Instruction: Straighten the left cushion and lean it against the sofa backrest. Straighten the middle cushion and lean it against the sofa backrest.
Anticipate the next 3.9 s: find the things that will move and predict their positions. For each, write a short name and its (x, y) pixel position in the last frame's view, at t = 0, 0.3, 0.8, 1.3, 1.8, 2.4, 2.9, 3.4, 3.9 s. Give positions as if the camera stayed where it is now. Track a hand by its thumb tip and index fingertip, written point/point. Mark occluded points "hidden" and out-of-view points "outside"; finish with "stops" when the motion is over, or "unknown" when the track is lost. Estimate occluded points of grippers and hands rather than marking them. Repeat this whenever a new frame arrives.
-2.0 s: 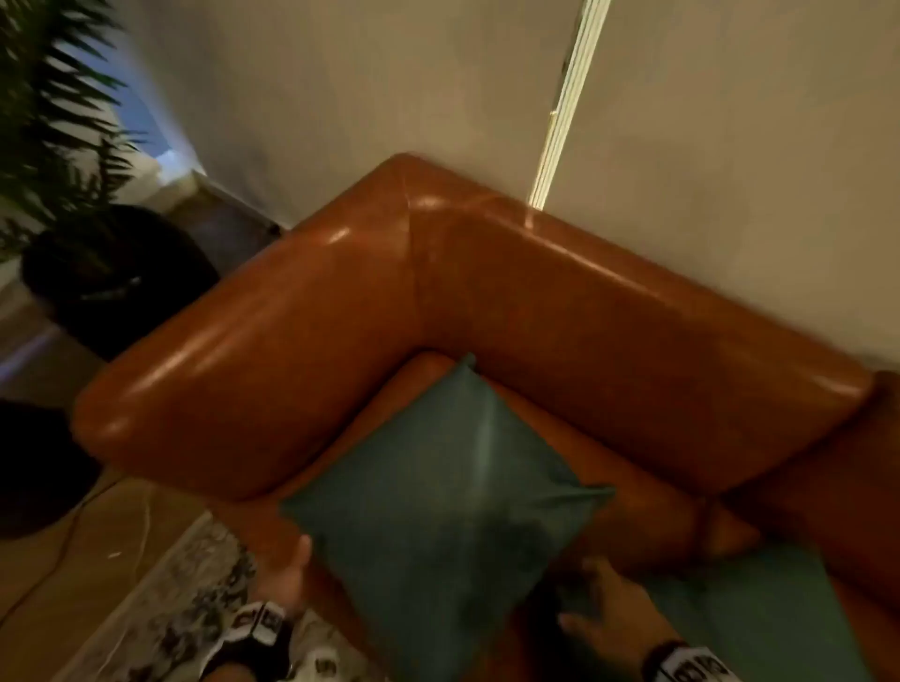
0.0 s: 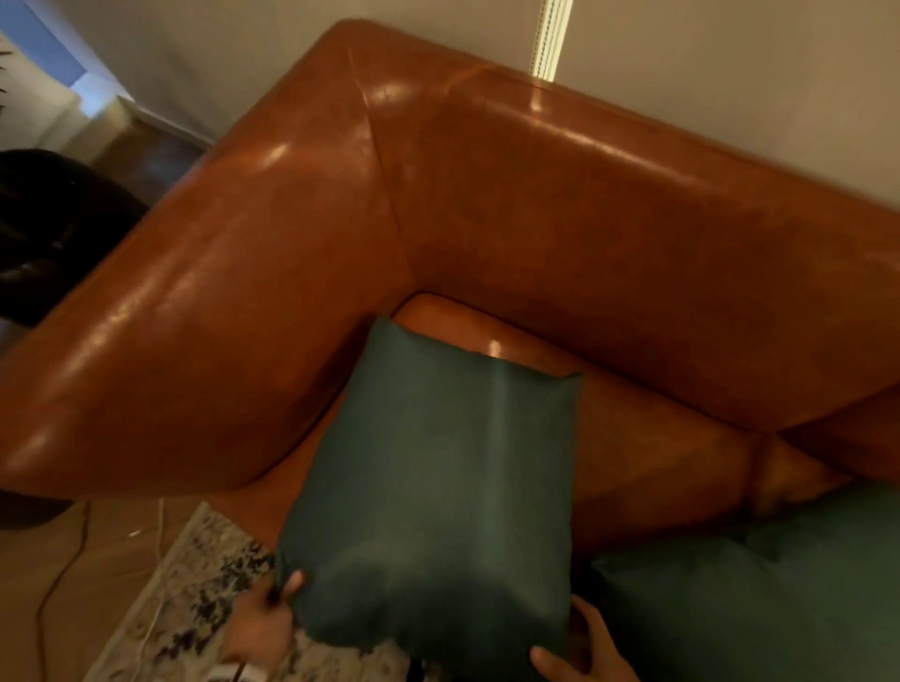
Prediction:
teal square cushion: (439, 499) (428, 519) (419, 503) (479, 438) (567, 316) (782, 542) stops
teal square cushion: (766, 602) (766, 602) (766, 602) (766, 602) (766, 602) (766, 602) outside outside outside
left hand: (337, 562)/(337, 573) (191, 559)/(209, 542) (403, 594)/(379, 602) (409, 350)/(396, 340) (488, 274)/(469, 256) (446, 402)/(415, 426) (680, 545)/(639, 512) (835, 545)/(788, 487) (790, 478)/(726, 424)
right hand: (522, 678)/(558, 611) (508, 631)/(540, 611) (555, 479)/(576, 454) (549, 431)/(595, 427) (639, 361)/(708, 353) (750, 489)/(790, 470) outside outside outside

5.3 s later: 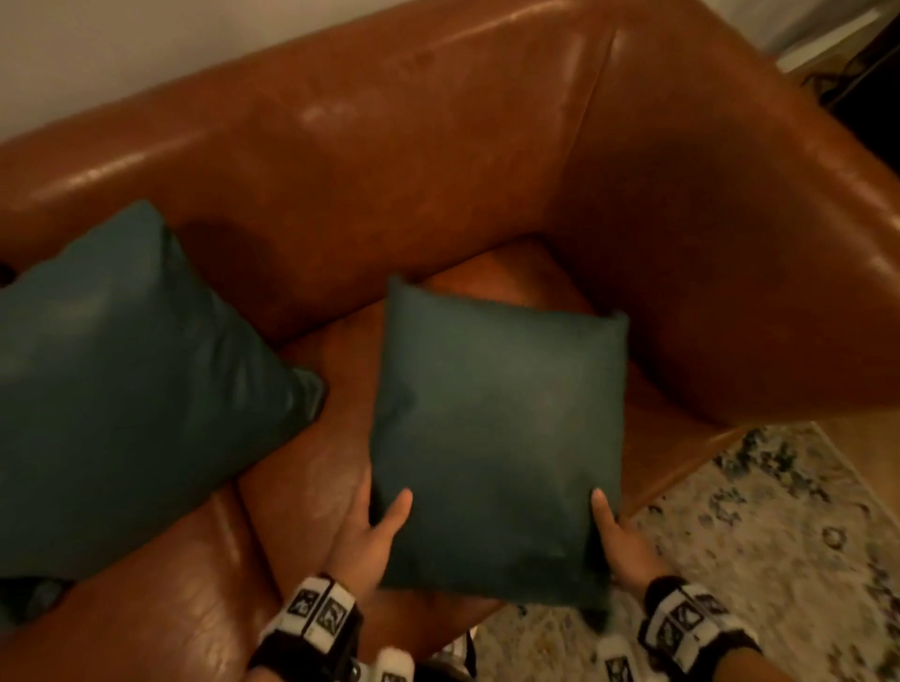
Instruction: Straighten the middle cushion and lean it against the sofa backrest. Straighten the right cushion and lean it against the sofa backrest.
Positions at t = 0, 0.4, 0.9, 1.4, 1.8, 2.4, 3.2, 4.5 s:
teal square cushion: (25, 599) (25, 599) (25, 599) (25, 599) (25, 599) (25, 599) (25, 599) outside
teal square cushion: (499, 443) (498, 440) (480, 439) (500, 453) (503, 440) (410, 246) (400, 288) (400, 288)
left hand: (417, 489)/(395, 464) (319, 449)/(310, 441) (292, 419)/(289, 429) (398, 578)/(426, 569) (370, 483)/(380, 496) (333, 315)/(288, 319) (11, 622)/outside outside
right hand: (592, 481)/(589, 495) (549, 517)/(552, 530) (635, 393)/(672, 380) (646, 465)/(656, 478) (603, 364)/(610, 349) (473, 237)/(504, 202) (150, 495)/(155, 486) outside

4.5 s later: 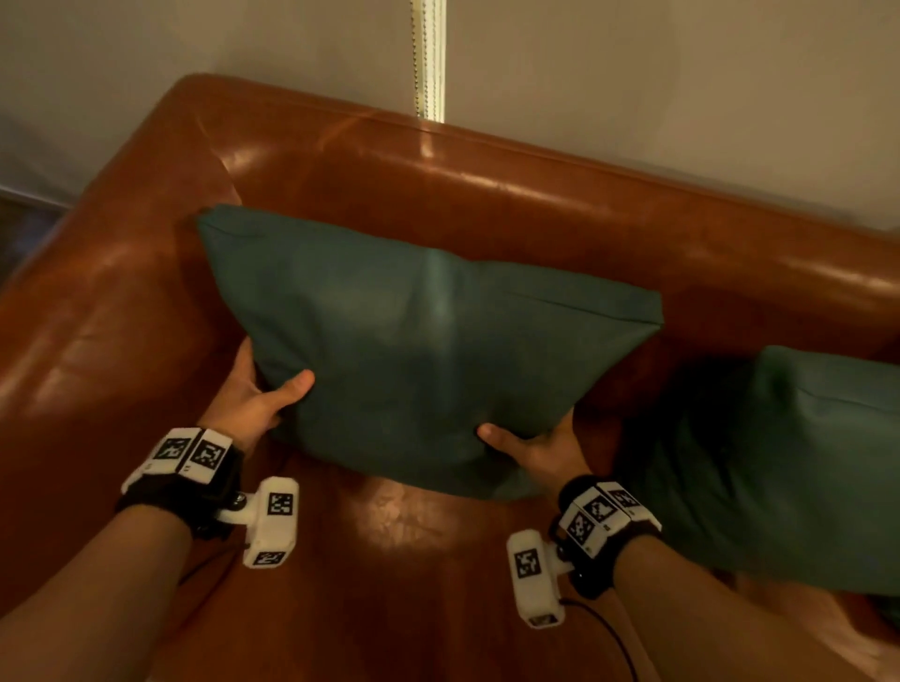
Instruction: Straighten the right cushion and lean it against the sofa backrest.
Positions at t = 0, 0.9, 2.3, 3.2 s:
teal square cushion: (422, 352) (612, 420) (612, 420) hidden
teal square cushion: (780, 471) (785, 451) (679, 421) (679, 421)
left hand: (310, 377)/(281, 324) (773, 473)/(732, 435) outside/(895, 623) outside
right hand: (475, 432)/(533, 380) outside outside outside

